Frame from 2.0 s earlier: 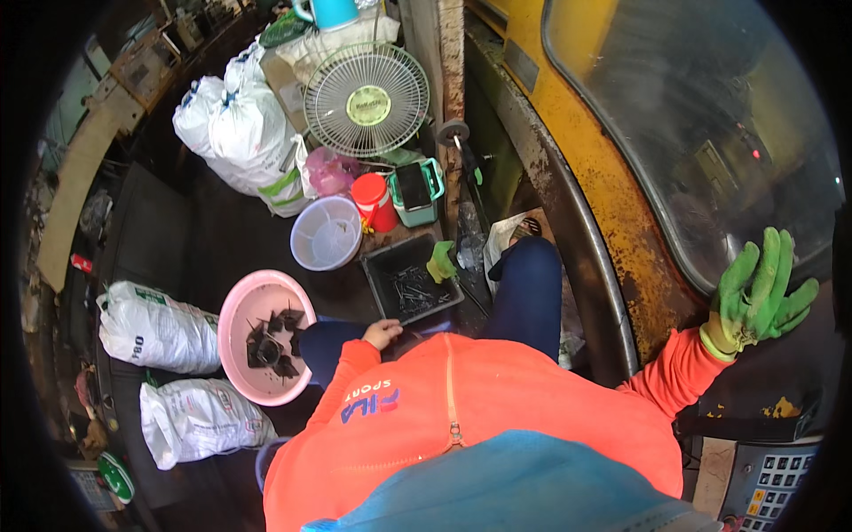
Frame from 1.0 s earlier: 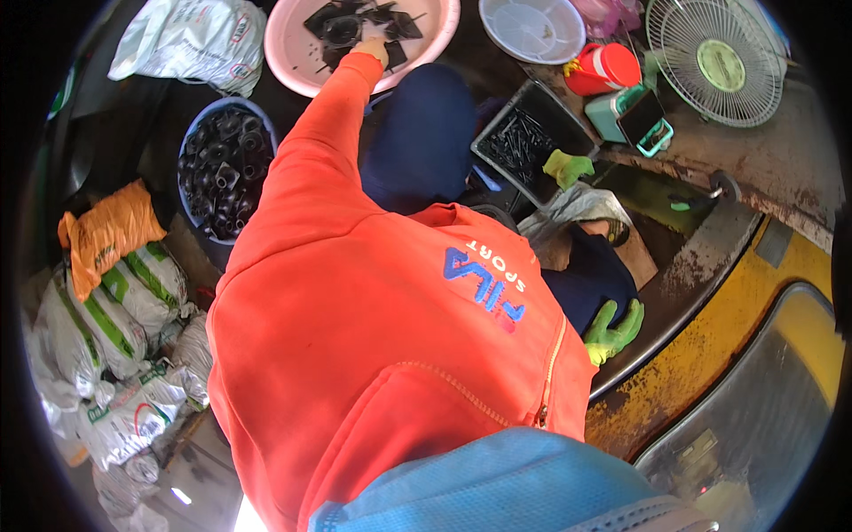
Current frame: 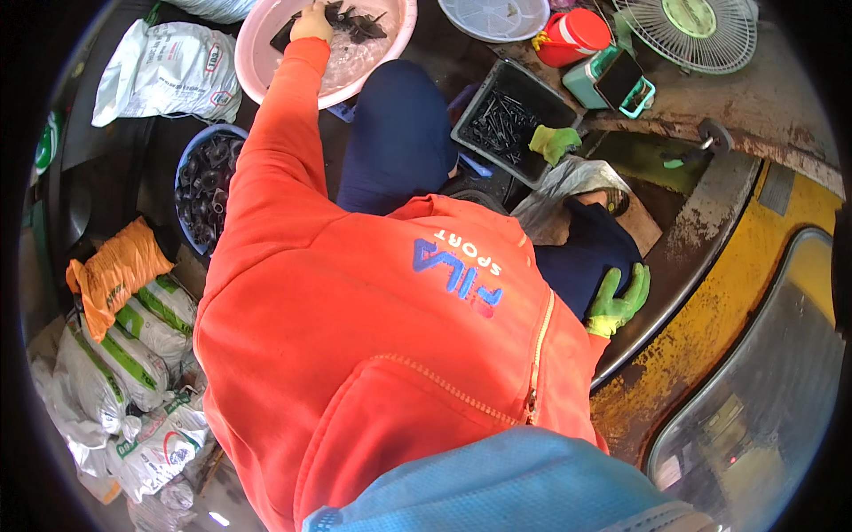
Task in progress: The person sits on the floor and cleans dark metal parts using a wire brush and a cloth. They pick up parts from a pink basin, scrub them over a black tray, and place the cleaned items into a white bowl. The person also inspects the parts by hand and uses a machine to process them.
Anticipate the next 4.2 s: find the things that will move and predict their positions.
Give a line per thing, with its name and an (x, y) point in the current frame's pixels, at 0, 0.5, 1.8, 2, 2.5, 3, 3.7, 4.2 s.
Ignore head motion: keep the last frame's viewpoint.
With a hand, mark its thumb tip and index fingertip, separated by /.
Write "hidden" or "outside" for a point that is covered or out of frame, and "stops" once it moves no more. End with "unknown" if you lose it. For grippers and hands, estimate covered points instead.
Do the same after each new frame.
black plastic flanged part: hidden (510, 110) (514, 141) stops
black plastic flanged part: hidden hidden (368, 21) outside (462, 20) hidden hidden hidden
left hand: (321, 17)/(316, 7) (515, 94)/(513, 83) (350, 21)/(356, 14) (331, 3)/outside (437, 23)/(435, 23) outside (345, 21)/(340, 20) (303, 7)/(294, 10)

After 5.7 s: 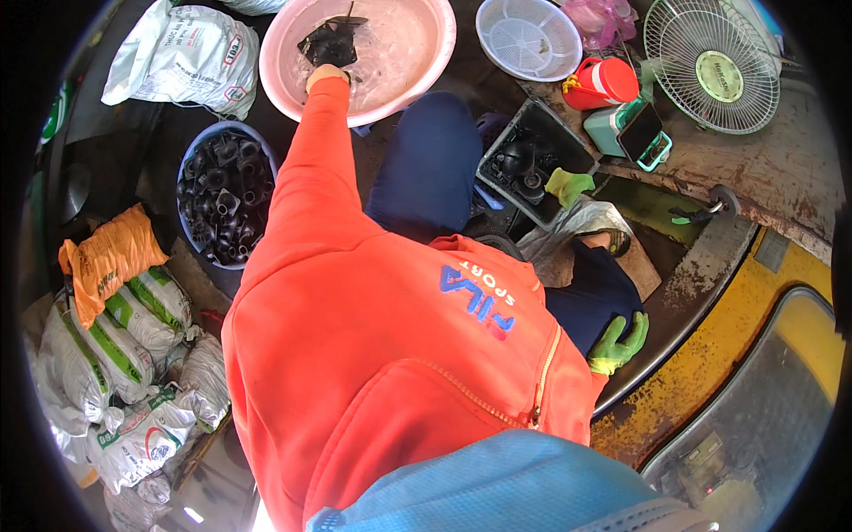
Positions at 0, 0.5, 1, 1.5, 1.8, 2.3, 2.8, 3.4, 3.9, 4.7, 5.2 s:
black plastic flanged part: hidden (300, 43) (499, 76) hidden hidden hidden hidden hidden hidden hidden hidden
black plastic flanged part: hidden hidden hidden hidden hidden (344, 15) (343, 41) (545, 137) (545, 137) (545, 137) hidden
black plastic flanged part: hidden hidden hidden hidden hidden (379, 42) (379, 42) (379, 42) (385, 37) (362, 18) (543, 158)
left hand: (339, 73)/(331, 76) (287, 41)/(281, 47) (492, 69)/(485, 63) (441, 21)/(441, 20) (356, 22)/(355, 18) (337, 6)/(330, 4) (336, 21)/(331, 22) (545, 97)/(541, 84) (386, 48)/(385, 44) (352, 17)/(350, 11) (538, 140)/(539, 130)

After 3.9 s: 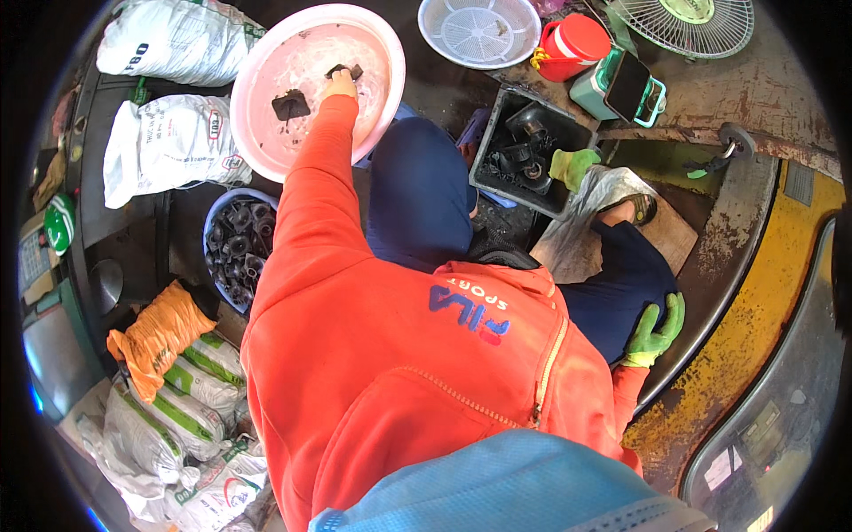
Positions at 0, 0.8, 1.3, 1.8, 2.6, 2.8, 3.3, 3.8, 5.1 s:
green work glove: (572, 166) (572, 166) (572, 166) (572, 166) (572, 166) (572, 166) (566, 161) (566, 185) (563, 205)
black plastic flanged part: (343, 73) (308, 67) (532, 148) hidden hidden hidden hidden hidden hidden
left hand: (350, 83)/(348, 78) (301, 69)/(297, 63) (524, 129)/(523, 118) (544, 236)/(548, 225) (600, 220)/(597, 201) (594, 223)/(598, 203) (561, 158)/(555, 143) (567, 169)/(570, 166) (536, 191)/(550, 167)
right hand: (655, 307)/(672, 296) (653, 305)/(669, 295) (650, 307)/(668, 300) (649, 311)/(666, 304) (648, 316)/(663, 309) (648, 317)/(663, 310) (650, 310)/(666, 303) (634, 272)/(646, 264) (563, 207)/(559, 200)

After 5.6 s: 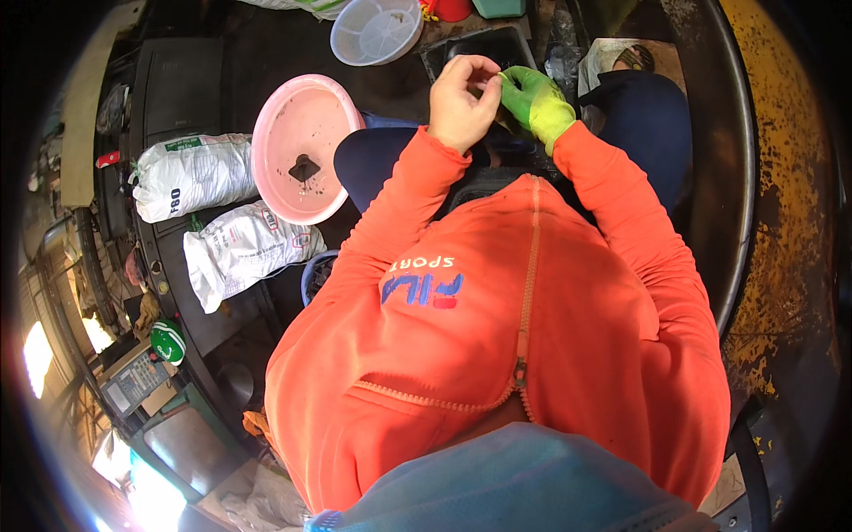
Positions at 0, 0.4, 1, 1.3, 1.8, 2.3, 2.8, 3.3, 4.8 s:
green work glove: (503, 96) (495, 80) (485, 91) (496, 85) (507, 111) (536, 76) (509, 52) (490, 66) hidden
left hand: (494, 80)/(489, 66) (482, 104)/(484, 104) (464, 86)/(465, 89) (486, 75)/(496, 65) (509, 90)/(515, 98) (514, 49)/(550, 49) (502, 52)/(517, 25) (535, 55)/(557, 37) outside
right hand: (496, 81)/(498, 89) (501, 68)/(491, 77) (479, 85)/(466, 85) (480, 76)/(470, 83) (490, 62)/(487, 75) (468, 85)/(479, 80) (472, 92)/(473, 91) (543, 24)/(554, 22) (462, 104)/(448, 60)

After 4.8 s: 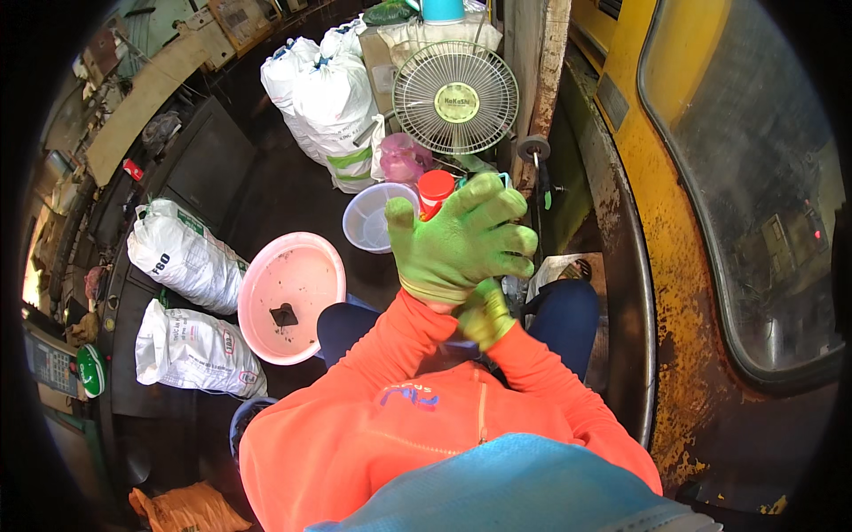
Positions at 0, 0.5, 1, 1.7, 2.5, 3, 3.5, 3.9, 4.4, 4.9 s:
small trimming knife: (538, 169) (538, 169) (538, 169) (538, 169) (538, 169) (538, 169) (538, 169) (529, 173) (484, 249) (466, 286)
left hand: (404, 208)/(485, 182) (478, 238)/(477, 227) (484, 250)/(488, 235) (420, 263)/(498, 297) (397, 402)/(459, 426) (389, 377)/(423, 392) (391, 282)/(408, 284) (406, 281)/(420, 282) (398, 281)/(398, 280) (435, 269)/(429, 260)
right hand: (437, 301)/(436, 266) (464, 260)/(469, 241) (444, 294)/(447, 299) (471, 321)/(462, 304) (452, 339)/(439, 347) (418, 344)/(419, 349) (526, 187)/(541, 187) (524, 183)/(535, 188) (504, 268)/(498, 267) (481, 303)/(477, 302)

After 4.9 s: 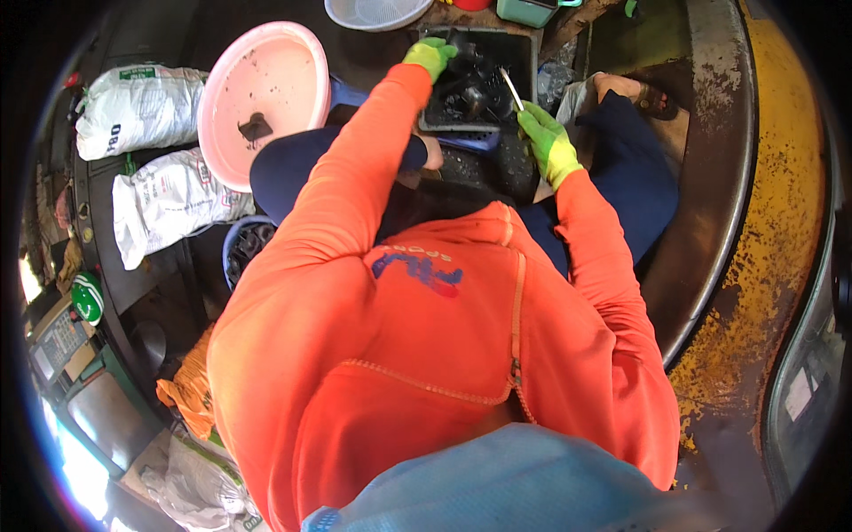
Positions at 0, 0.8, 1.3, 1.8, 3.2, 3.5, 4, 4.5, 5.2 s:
small trimming knife: (515, 96) (446, 121) (458, 101) (440, 116) (456, 120) (452, 114) (449, 124) (454, 129) (551, 124)
black plastic flanged part: (459, 56) (447, 103) (450, 106) (449, 106) (450, 108) (449, 109) (450, 106) (450, 105) outside
left hand: (456, 53)/(446, 40) (456, 118)/(440, 83) (459, 114)/(446, 86) (457, 118)/(447, 90) (459, 120)/(447, 90) (457, 119)/(446, 90) (455, 121)/(446, 89) (457, 118)/(446, 90) (417, 3)/outside
right hand: (521, 111)/(514, 108) (472, 125)/(479, 130) (475, 131)/(472, 126) (468, 131)/(477, 131) (477, 134)/(475, 141) (475, 135)/(471, 147) (469, 141)/(467, 150) (471, 143)/(473, 153) (561, 139)/(539, 142)

